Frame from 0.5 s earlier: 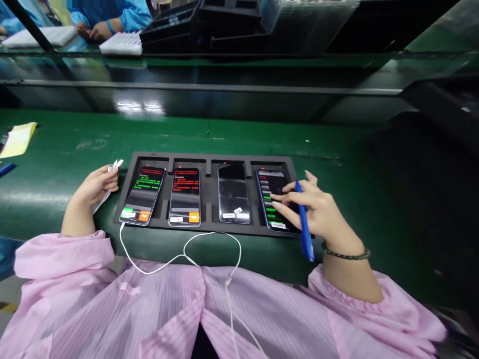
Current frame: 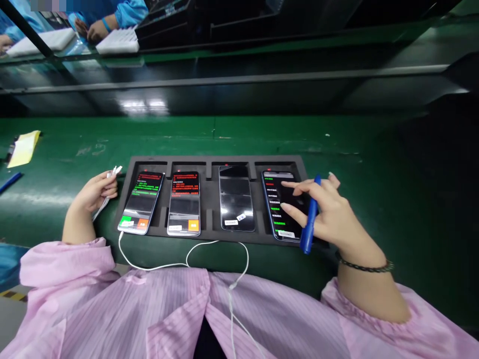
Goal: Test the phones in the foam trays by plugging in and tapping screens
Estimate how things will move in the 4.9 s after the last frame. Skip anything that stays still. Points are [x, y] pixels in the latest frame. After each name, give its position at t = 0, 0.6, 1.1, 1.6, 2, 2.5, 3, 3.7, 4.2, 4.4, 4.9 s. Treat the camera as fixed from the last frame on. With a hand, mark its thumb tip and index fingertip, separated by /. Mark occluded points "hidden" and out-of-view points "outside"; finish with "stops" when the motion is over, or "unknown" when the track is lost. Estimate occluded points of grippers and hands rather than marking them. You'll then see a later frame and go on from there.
blue pen: [311, 216] [343, 208] [303, 228] [254, 253] [203, 278] [201, 268] [202, 273] [195, 271] [183, 258] [177, 245] [155, 250]
white cable bundle with connectors: [113, 175] [114, 176] [95, 233] [107, 218] [110, 216] [108, 217] [105, 215] [111, 223] [122, 222] [125, 220] [128, 222]
left hand: [123, 177]/[111, 179] [124, 174]/[111, 180] [107, 213]/[99, 231] [116, 208]/[112, 224] [124, 207]/[117, 221] [121, 204]/[116, 220] [114, 202]/[114, 214] [123, 211]/[124, 222] [131, 209]/[133, 220] stops
right hand: [282, 205]/[289, 198] [308, 192]/[319, 188] unknown

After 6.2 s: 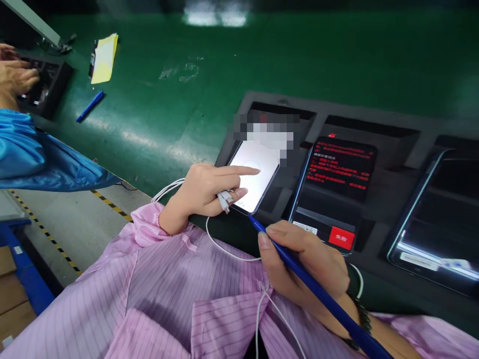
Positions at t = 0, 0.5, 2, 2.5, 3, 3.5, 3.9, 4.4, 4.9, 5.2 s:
blue pen: [314, 286] [345, 330] hidden [338, 308] [240, 228] [294, 275] [274, 262] [267, 244] [411, 244] [390, 190]
white earphone cable: [263, 277] [263, 277] [263, 277] [263, 277] [263, 277] [263, 277] [270, 273] [270, 285] [302, 290] [319, 309]
white cable bundle with connectors: [224, 199] [222, 196] [199, 154] [183, 157] [184, 203] [195, 207] [202, 207] [198, 216] [245, 247] [261, 246]
left hand: [249, 190]/[226, 198] [247, 190]/[229, 198] [220, 145]/[201, 148] [214, 139]/[186, 141] [215, 191]/[187, 206] [215, 203]/[206, 215] [217, 204]/[213, 210] [220, 213]/[207, 222] [274, 253]/[256, 257] [282, 244]/[275, 261]
right hand: [267, 231]/[263, 249] [265, 242]/[271, 259] unknown

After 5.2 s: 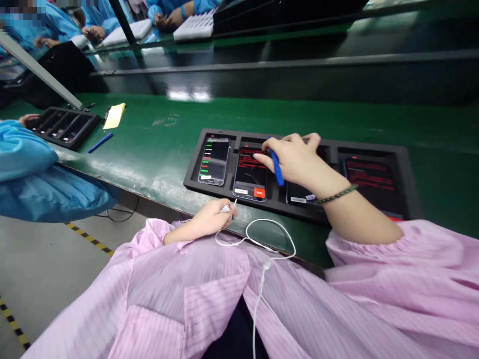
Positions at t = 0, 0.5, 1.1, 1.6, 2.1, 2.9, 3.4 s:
blue pen: [276, 168] [257, 159] [253, 162] [247, 166] [249, 168] [379, 275] [355, 222]
white earphone cable: [260, 237] [262, 239] [260, 237] [260, 237] [259, 235] [288, 231] [266, 221]
white cable bundle with connectors: [225, 209] [227, 205] [226, 215] [225, 212] [222, 205] [178, 130] [187, 135]
smartphone with white label: [251, 173] [250, 172] [249, 180] [244, 181] [243, 179] [254, 174] [254, 174]
left hand: [235, 205]/[234, 217] [243, 198]/[236, 212] [238, 215]/[228, 224] [230, 207]/[224, 221] [238, 200]/[228, 217] [172, 108]/[185, 122] [181, 118]/[193, 124]
right hand: [256, 152]/[263, 152] [242, 147]/[249, 147] [245, 146]/[251, 149] [244, 148]/[248, 149] [247, 150]/[248, 150] [327, 231]/[306, 227] [315, 221]/[325, 225]

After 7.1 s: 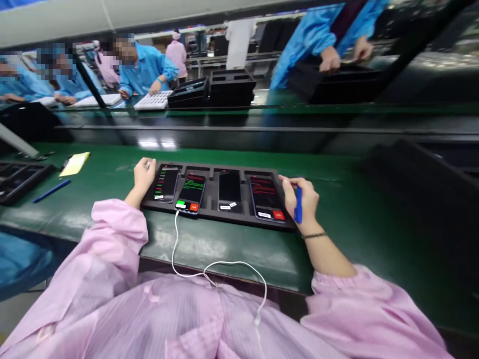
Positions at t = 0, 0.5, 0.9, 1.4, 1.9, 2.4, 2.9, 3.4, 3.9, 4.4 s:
blue pen: [299, 203] [194, 224] [202, 212] [204, 210] [225, 208] [231, 201] [225, 205] [223, 206] [223, 196] [234, 193]
white earphone cable: [217, 271] [220, 268] [224, 270] [228, 268] [229, 268] [231, 274] [233, 279] [233, 280] [232, 277] [222, 268]
white cable bundle with connectors: hidden [167, 216] [172, 224] [172, 225] [173, 224] [172, 227] [173, 229] [173, 229] [172, 227] [168, 221]
left hand: [155, 164]/[152, 167] [173, 213]/[174, 220] [178, 217]/[181, 222] [178, 218]/[181, 222] [178, 218]/[182, 222] [178, 219]/[182, 224] [179, 221]/[182, 225] [179, 220]/[182, 225] [179, 220]/[182, 224] [177, 214]/[179, 221]
right hand: [279, 181]/[281, 189] [179, 231]/[184, 216] [185, 219]/[199, 203] [186, 216]/[196, 196] [212, 198]/[205, 195] [201, 200]/[208, 206] [199, 204]/[206, 212] [199, 204]/[207, 213] [202, 194]/[208, 198] [200, 192]/[210, 195]

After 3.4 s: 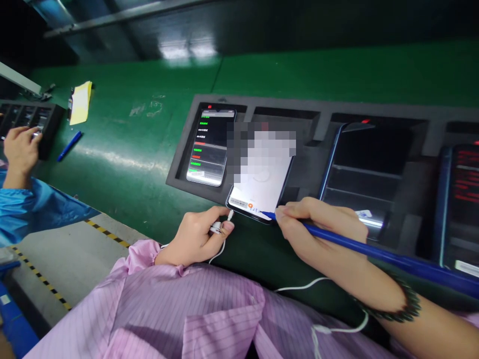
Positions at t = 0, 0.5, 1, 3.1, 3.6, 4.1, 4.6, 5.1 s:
blue pen: [367, 250] [382, 227] [438, 227] [318, 191] [319, 195] [329, 213] [275, 240] [305, 228]
white earphone cable: [296, 288] [295, 285] [281, 270] hidden hidden [285, 252] [291, 266] [284, 262]
white cable bundle with connectors: [217, 227] [215, 225] [208, 214] hidden hidden [201, 208] [215, 218] [214, 218]
left hand: [229, 221]/[230, 219] [227, 219]/[230, 217] [224, 211]/[225, 212] unknown
right hand: [278, 209]/[297, 237] [293, 193]/[309, 206] [291, 190]/[313, 194] [263, 185]/[285, 189] [264, 187]/[282, 189] [273, 189]/[279, 188] [233, 217]/[235, 198] [271, 189]/[261, 186]

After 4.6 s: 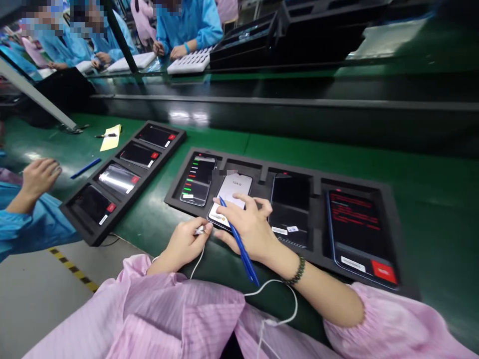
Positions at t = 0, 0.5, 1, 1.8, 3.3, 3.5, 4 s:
blue pen: [240, 244] [260, 237] [247, 249] [253, 260] [396, 209] [392, 213] [392, 223]
white earphone cable: [262, 288] [256, 286] [257, 286] [242, 280] [294, 344] [299, 343] [316, 351]
white cable bundle with connectors: [200, 230] [199, 231] [198, 230] [200, 227] [322, 270] [323, 269] [331, 273]
blue-edged smartphone with white label: [361, 235] [361, 235] [361, 235] [361, 235] [343, 221] [343, 223] [342, 225]
left hand: [208, 226]/[208, 234] [209, 226]/[208, 233] [210, 225]/[208, 233] [211, 226]/[209, 228] [331, 273]/[313, 278] [332, 270]/[314, 272] [336, 271]/[310, 270]
right hand: [213, 226]/[215, 214] [238, 208]/[233, 207] [219, 224]/[218, 218] [230, 232]/[230, 231] [358, 184]/[352, 185] [353, 188]/[350, 190] [353, 194]/[354, 196]

